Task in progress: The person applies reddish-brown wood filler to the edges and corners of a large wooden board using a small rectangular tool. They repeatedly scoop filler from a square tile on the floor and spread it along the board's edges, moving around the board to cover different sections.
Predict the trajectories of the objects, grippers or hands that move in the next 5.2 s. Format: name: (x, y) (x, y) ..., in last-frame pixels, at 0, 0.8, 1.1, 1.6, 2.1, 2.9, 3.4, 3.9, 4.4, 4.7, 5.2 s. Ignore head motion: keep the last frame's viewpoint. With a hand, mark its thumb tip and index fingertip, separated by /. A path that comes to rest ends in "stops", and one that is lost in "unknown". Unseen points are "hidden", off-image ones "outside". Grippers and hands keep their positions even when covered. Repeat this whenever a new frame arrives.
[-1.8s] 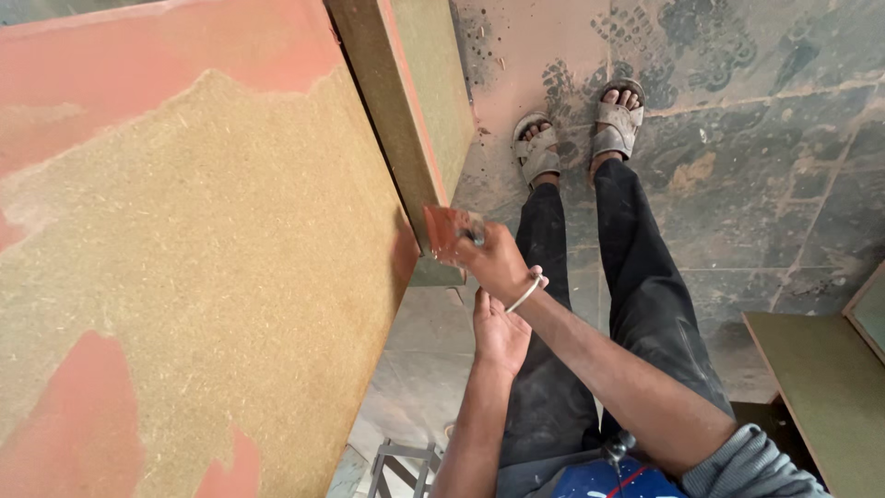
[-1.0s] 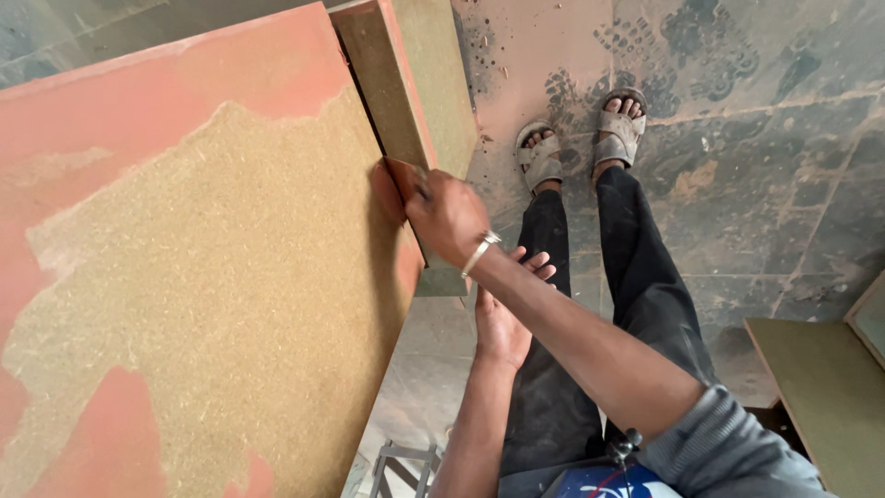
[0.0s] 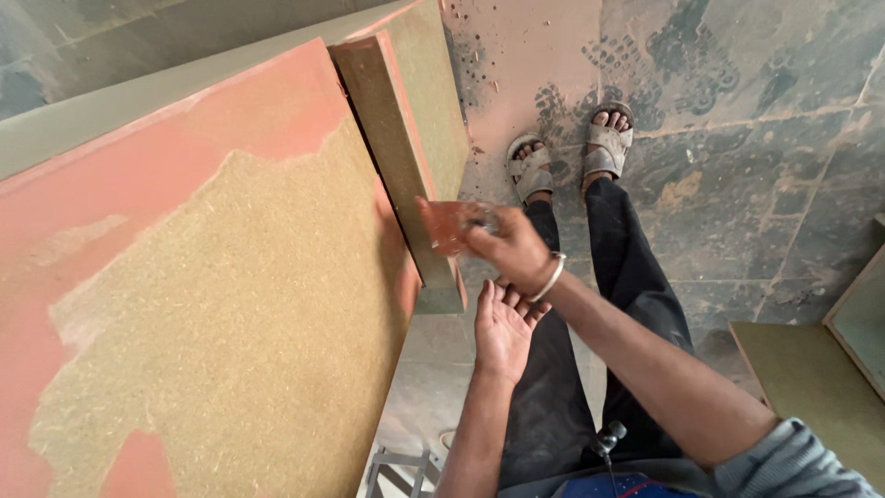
small rectangular putty scraper: (448, 224) (362, 96) (360, 45) (364, 87) (391, 99) (392, 154) (422, 293) (437, 291) (438, 330) (441, 314) (468, 370)
left hand: (485, 281)/(515, 270) (478, 316)/(507, 297) (478, 311)/(508, 289) (471, 238)/(514, 208) (471, 273)/(506, 245) (489, 303)/(520, 278) (491, 353)/(519, 329) (481, 381)/(507, 366) (491, 403)/(514, 388) (490, 421)/(511, 401) (486, 466)/(507, 447)
right hand: (470, 232)/(459, 230) (397, 83)/(347, 106) (394, 34)/(368, 37) (401, 74)/(354, 88) (403, 90)/(378, 91) (410, 179)/(400, 169) (452, 297)/(414, 300) (446, 311)/(433, 286) (459, 330)/(423, 326) (466, 322)/(443, 304) (485, 376)/(469, 364)

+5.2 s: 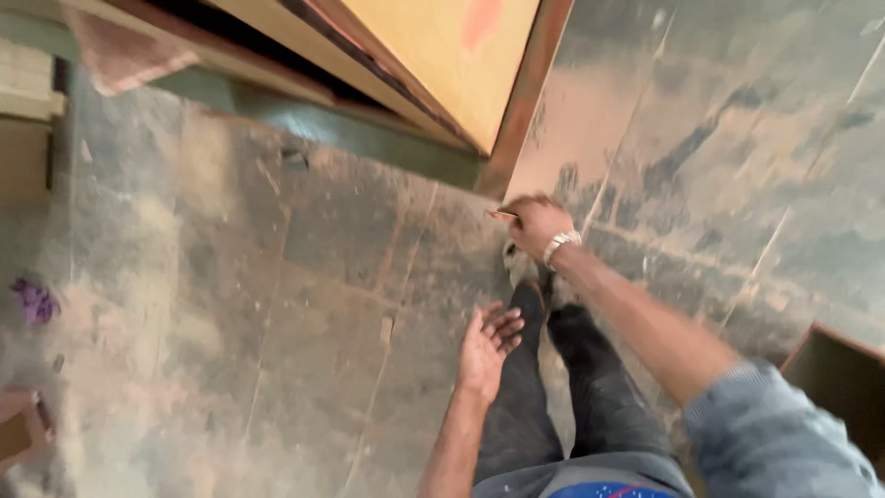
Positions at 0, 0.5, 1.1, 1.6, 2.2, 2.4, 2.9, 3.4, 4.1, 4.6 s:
small rectangular putty scraper: (505, 216) (357, 233) (118, 13) outside (126, 281) (184, 348) (463, 363) (686, 201) (667, 155) (666, 136)
square tile with reddish-brown filler: (127, 41) (127, 41) outside outside (149, 283) (220, 357) (468, 385) (699, 197) (666, 149) (667, 160)
left hand: (475, 312)/(500, 306) (316, 258)/(347, 237) (127, 86)/(173, 81) (73, 61)/(108, 61) (200, 365)/(207, 342) (252, 436)/(258, 407) (443, 458)/(453, 425) (643, 257)/(640, 249) (630, 179)/(631, 176) (619, 190)/(613, 200)
right hand: (518, 223)/(507, 212) (367, 231)/(364, 236) (140, 33)/(115, 5) outside (116, 286)/(160, 277) (193, 374)/(212, 356) (472, 373)/(486, 365) (695, 228)/(693, 221) (674, 158)/(670, 153) (669, 142)/(662, 136)

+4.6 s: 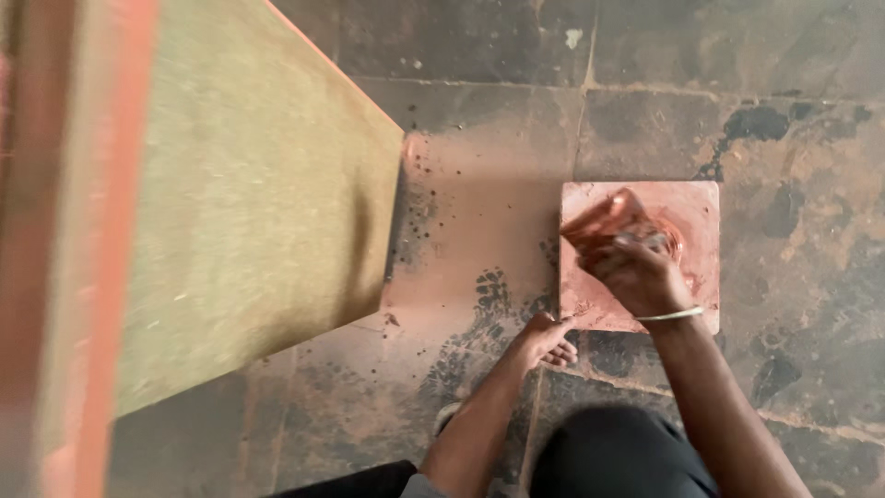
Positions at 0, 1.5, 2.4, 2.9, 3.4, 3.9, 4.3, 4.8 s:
small rectangular putty scraper: (608, 228) (385, 169) (397, 160) (383, 208) (384, 194) (371, 271) (393, 246) (393, 297)
square tile with reddish-brown filler: (640, 256) (621, 245) stops
left hand: (570, 318)/(567, 334) (393, 242)/(420, 245) (396, 252)/(426, 254) (397, 271)/(426, 270) (392, 280)/(420, 280) (383, 304)/(408, 288) (379, 322)/(405, 309) (340, 355)/(371, 340)
right hand: (618, 241)/(602, 230) (405, 180)/(385, 165) (413, 175)/(395, 157) (388, 218)/(377, 189) (399, 200)/(383, 189) (378, 291)/(369, 258) (394, 251)/(390, 247) (396, 305)/(399, 312)

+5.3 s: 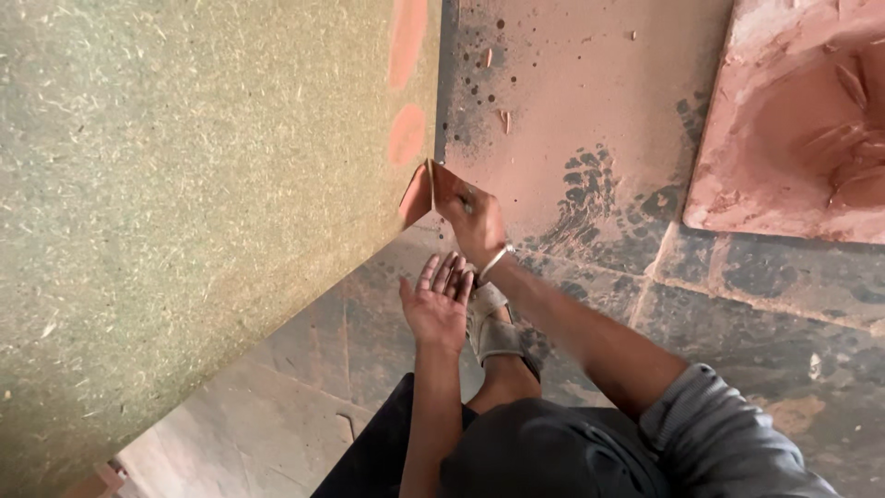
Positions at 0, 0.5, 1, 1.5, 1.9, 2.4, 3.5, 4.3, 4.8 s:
small rectangular putty scraper: (451, 191) (460, 216) (419, 232) (450, 233) (416, 236) outside (771, 139) (768, 146) (806, 125)
left hand: (402, 277)/(436, 256) (401, 278)/(437, 258) (403, 277)/(437, 260) (409, 283)/(441, 263) (409, 287)/(442, 266) (586, 211)/(603, 199) (667, 201)/(674, 195) (655, 195)/(664, 183) (596, 191)/(603, 176)
right hand: (448, 201)/(444, 200) (461, 223)/(455, 227) (431, 244)/(420, 236) (441, 237)/(439, 226) (430, 247)/(420, 232) outside (778, 169)/(781, 152) (788, 180)/(785, 168) (806, 121)/(787, 117)

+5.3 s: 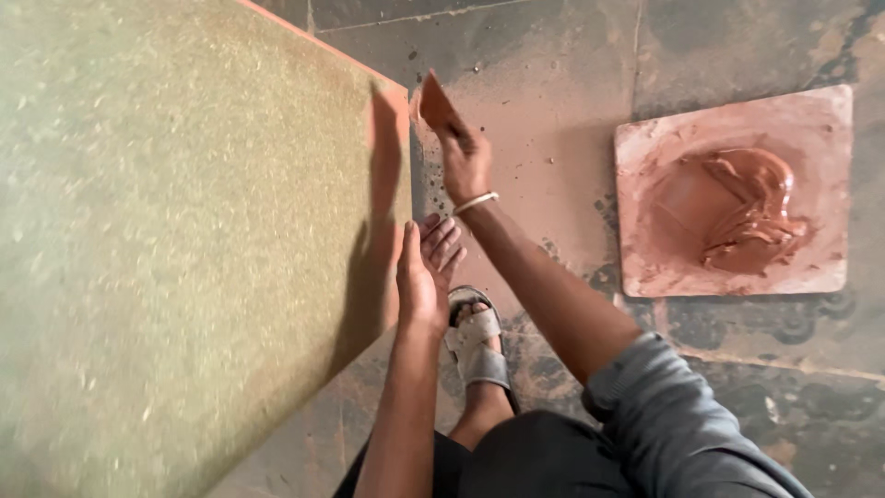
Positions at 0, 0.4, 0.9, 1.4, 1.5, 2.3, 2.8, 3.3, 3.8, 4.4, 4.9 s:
small rectangular putty scraper: (440, 108) (381, 133) (381, 71) (429, 109) (426, 106) (396, 133) (369, 69) (338, 115) (346, 53) outside outside
left hand: (407, 228)/(436, 217) (390, 220)/(431, 212) (397, 202)/(442, 192) (406, 206)/(451, 198) (405, 207)/(451, 198) (404, 219)/(447, 213) (400, 222)/(449, 212) (388, 221)/(430, 212) (389, 221)/(444, 208) (346, 233)/(413, 208) (364, 221)/(427, 197)
right hand: (442, 132)/(442, 112) (394, 146)/(384, 118) (399, 57)/(385, 53) (436, 93)/(437, 101) (433, 95)/(431, 104) (419, 147)/(401, 117) (372, 59)/(372, 61) (361, 152)/(340, 99) (350, 37)/(339, 44) outside outside

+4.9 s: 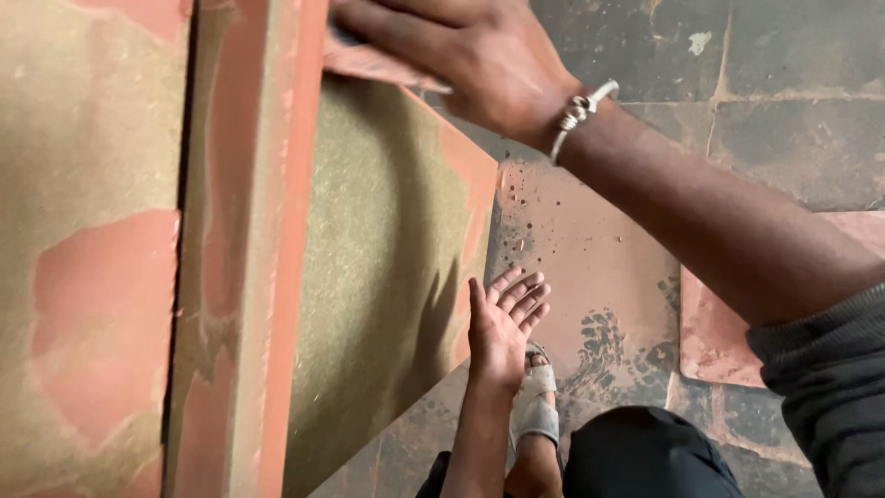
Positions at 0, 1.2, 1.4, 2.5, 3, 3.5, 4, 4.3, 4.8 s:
small rectangular putty scraper: (373, 58) (361, 65) (387, 95) (386, 107) (513, 205) (484, 283) (503, 289) (492, 294) (503, 291)
left hand: (470, 283)/(517, 269) (482, 287)/(528, 277) (480, 289)/(524, 278) (483, 292)/(529, 279) (492, 290)/(518, 275) (502, 298)/(503, 288) (522, 304)/(516, 289) (514, 303)/(504, 295) (523, 301)/(519, 289)
right hand: (402, 64)/(360, 20) (385, 74)/(337, 22) (406, 113)/(371, 87) (410, 111)/(368, 85) (539, 210)/(520, 202) (401, 137)/(359, 33) (419, 128)/(410, 52) (391, 120)/(374, 42) (399, 120)/(385, 35)

